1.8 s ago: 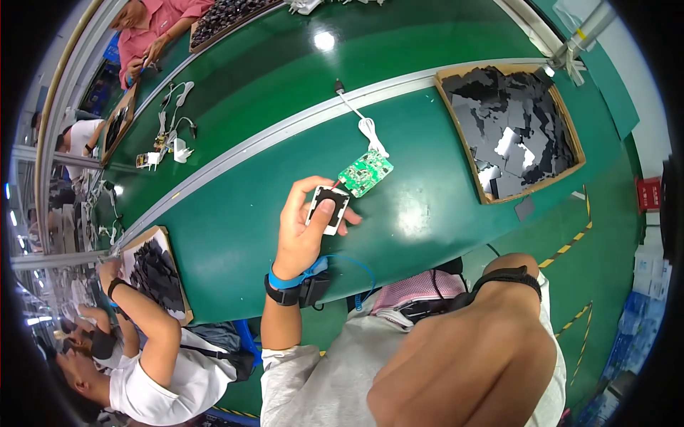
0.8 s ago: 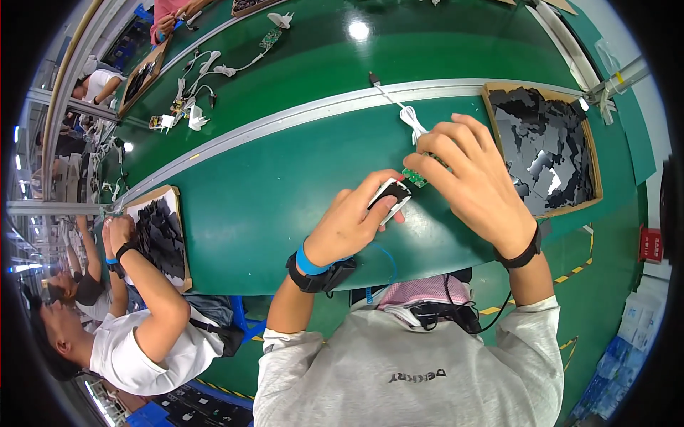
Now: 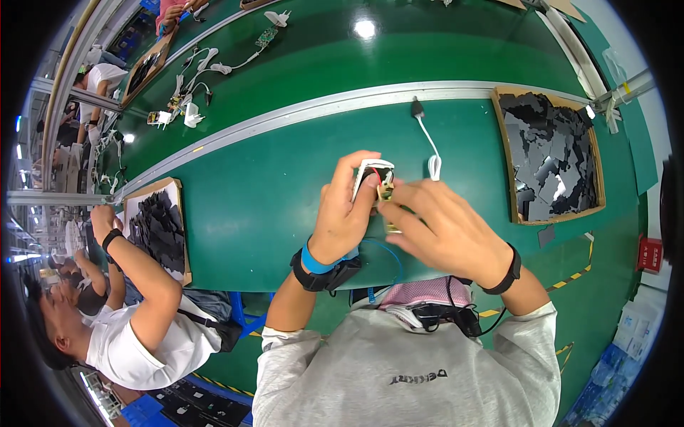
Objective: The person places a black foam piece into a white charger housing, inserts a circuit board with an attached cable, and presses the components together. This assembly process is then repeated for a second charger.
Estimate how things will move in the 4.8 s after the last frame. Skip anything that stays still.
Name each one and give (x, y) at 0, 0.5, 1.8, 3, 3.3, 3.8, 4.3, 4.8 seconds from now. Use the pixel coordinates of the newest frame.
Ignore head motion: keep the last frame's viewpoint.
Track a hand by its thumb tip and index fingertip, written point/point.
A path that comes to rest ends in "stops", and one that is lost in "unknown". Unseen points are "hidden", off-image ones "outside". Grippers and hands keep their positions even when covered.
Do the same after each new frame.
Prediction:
white charger housing: (373, 177) (379, 173) (395, 168) (399, 170) (391, 166) (398, 168) (386, 166) (385, 161)
circuit board with white cable: (389, 205) (393, 199) (396, 171) (407, 181) (396, 174) (413, 181) (401, 181) (385, 177)
left hand: (374, 177)/(378, 156) (374, 176)/(376, 146) (377, 164)/(385, 134) (389, 184)/(399, 159) unknown
right hand: (408, 230)/(389, 210) (413, 208)/(398, 191) (414, 183)/(402, 168) (424, 174)/(430, 161) (420, 178)/(415, 178) (418, 177)/(426, 152) (406, 179)/(413, 157) (401, 183)/(394, 140)

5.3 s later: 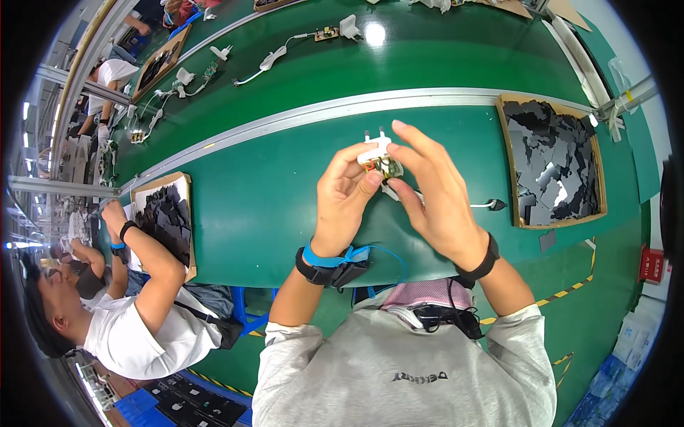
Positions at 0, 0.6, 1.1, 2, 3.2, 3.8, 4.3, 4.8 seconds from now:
white charger housing: (376, 156) (358, 156) (358, 163) (377, 176) (339, 193) (299, 15) (326, 7) (326, 7)
circuit board with white cable: (385, 169) (365, 163) (365, 171) (377, 184) (342, 212) (306, 24) (326, 6) (326, 6)
white charger housing: (348, 27) (348, 27) (348, 27) (348, 27) (348, 27) (287, 45) (269, 52) (217, 33)
circuit board with white cable: (327, 33) (327, 33) (327, 33) (327, 33) (327, 33) hidden hidden (288, 54)
left hand: (381, 177)/(378, 147) (367, 170)/(358, 130) (367, 173)/(361, 133) (390, 199)/(386, 159) (355, 218)/(357, 171) (287, 47)/(275, 16) (264, 52)/(265, 48) (220, 55)/(217, 37)
right hand: (394, 192)/(386, 153) (394, 197)/(373, 147) (393, 199)/(370, 152) (388, 192)/(373, 152) (396, 229)/(388, 200) (496, 171)/(502, 144) (505, 227)/(508, 211) (452, 213)/(456, 166)

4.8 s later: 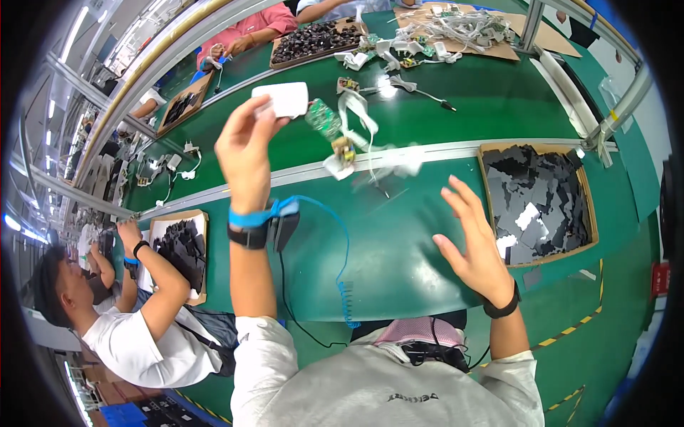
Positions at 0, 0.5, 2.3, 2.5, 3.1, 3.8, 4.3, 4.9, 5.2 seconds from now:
white charger housing: (281, 99) (364, 280) (385, 228) (388, 227) (400, 235) (403, 236) (400, 247) (397, 233) (383, 222)
circuit board with white cable: (323, 118) (409, 274) (412, 197) (409, 192) (419, 202) (421, 201) (421, 225) (416, 224) (388, 242)
black foam piece: hidden hidden hidden hidden (531, 210) (405, 236) (401, 244) (398, 234) (384, 220)
white charger housing: (338, 167) (339, 199) stops
circuit board with white cable: (344, 148) (364, 186) stops
left hand: (273, 112)/(271, 97) (333, 252)/(332, 223) (394, 236)/(400, 208) (395, 230)/(395, 202) (403, 238)/(408, 213) (397, 229)/(409, 212) (403, 243)/(415, 230) (399, 236)/(407, 222) (387, 220)/(394, 205)
right hand: (441, 241)/(441, 202) (396, 279)/(383, 232) (527, 235)/(535, 211) (539, 238)/(546, 221) (541, 201)/(542, 197) (428, 230)/(420, 224) (427, 238)/(413, 211) (433, 242)/(420, 224) (405, 274)/(387, 256)

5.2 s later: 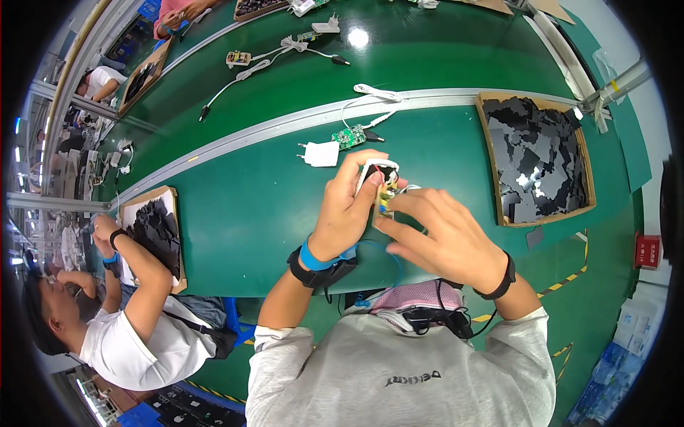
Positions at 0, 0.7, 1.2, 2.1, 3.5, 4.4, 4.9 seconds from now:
white charger housing: (377, 176) (390, 179) (385, 176) (387, 176) (391, 174) (367, 160) (369, 164)
circuit board with white cable: (386, 200) (393, 184) (390, 179) (391, 189) (393, 190) (372, 165) (375, 173)
left hand: (383, 174)/(389, 157) (372, 172)/(398, 154) (364, 169)/(390, 151) (366, 179)/(390, 165) (387, 184)/(395, 162) (364, 166)/(369, 133) (362, 171)/(373, 141)
right hand: (408, 236)/(389, 216) (412, 204)/(397, 181) (408, 201)/(392, 179) (410, 193)/(403, 175) (407, 194)/(407, 182) (397, 204)/(381, 165) (397, 206)/(384, 176)

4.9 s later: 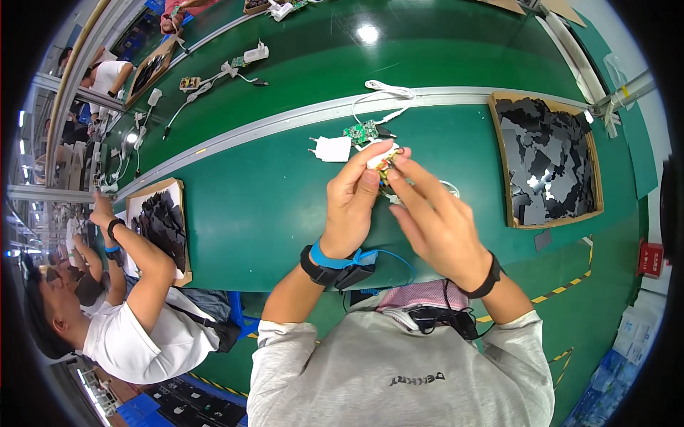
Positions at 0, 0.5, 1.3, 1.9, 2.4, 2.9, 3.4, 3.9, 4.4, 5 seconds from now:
white charger housing: (382, 161) (397, 168) (402, 174) (394, 171) (393, 170) (395, 163) (400, 168) (405, 170) (389, 160) (383, 160)
circuit board with white cable: (388, 171) (408, 180) (413, 187) (405, 187) (394, 179) (396, 172) (400, 175) (405, 178) (390, 163) (386, 166)
left hand: (375, 168)/(386, 138) (398, 181)/(413, 160) (398, 189)/(411, 159) (403, 191)/(420, 169) (383, 172)/(401, 146) (398, 178)/(398, 148) (400, 173)/(397, 145) (405, 179)/(405, 147) (392, 164)/(388, 135) (386, 169)/(370, 138)
right hand: (408, 205)/(397, 173) (419, 187)/(416, 178) (435, 180)/(439, 159) (421, 184)/(432, 161) (422, 188)/(413, 182) (417, 181)/(417, 149) (415, 173)/(413, 163) (419, 178)/(414, 164) (458, 208)/(438, 191) (420, 201)/(415, 175)

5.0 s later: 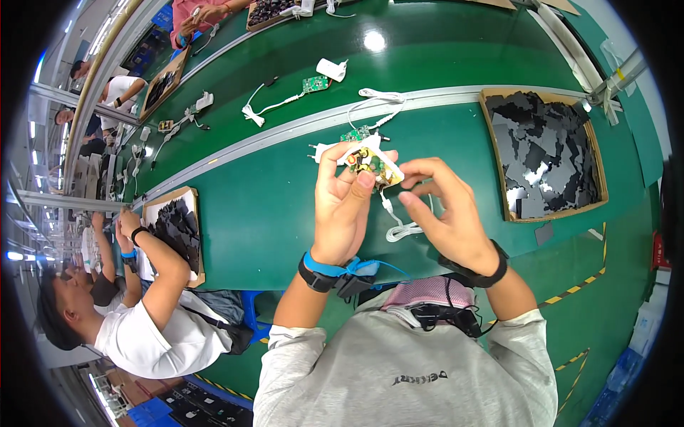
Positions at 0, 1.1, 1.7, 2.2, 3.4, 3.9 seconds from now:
white charger housing: (371, 162) (345, 160) (326, 92) (397, 28) stops
circuit board with white cable: (371, 168) (344, 165) (331, 96) hidden hidden hidden
white charger housing: (324, 153) (324, 153) (324, 153) (348, 164) (372, 195) (386, 168)
circuit board with white cable: (355, 136) (355, 136) (355, 136) (374, 140) (397, 153) (394, 117)
left hand: (368, 170)/(356, 143) (341, 165)/(326, 138) (331, 109)/(316, 74) (348, 182)/(347, 143) (370, 192)/(382, 173) (382, 163)/(392, 139)
right hand: (406, 199)/(400, 175) (453, 190)/(432, 169) (499, 157)/(494, 148) (471, 185)/(458, 162) (546, 169)/(547, 140) (543, 166)/(548, 146)

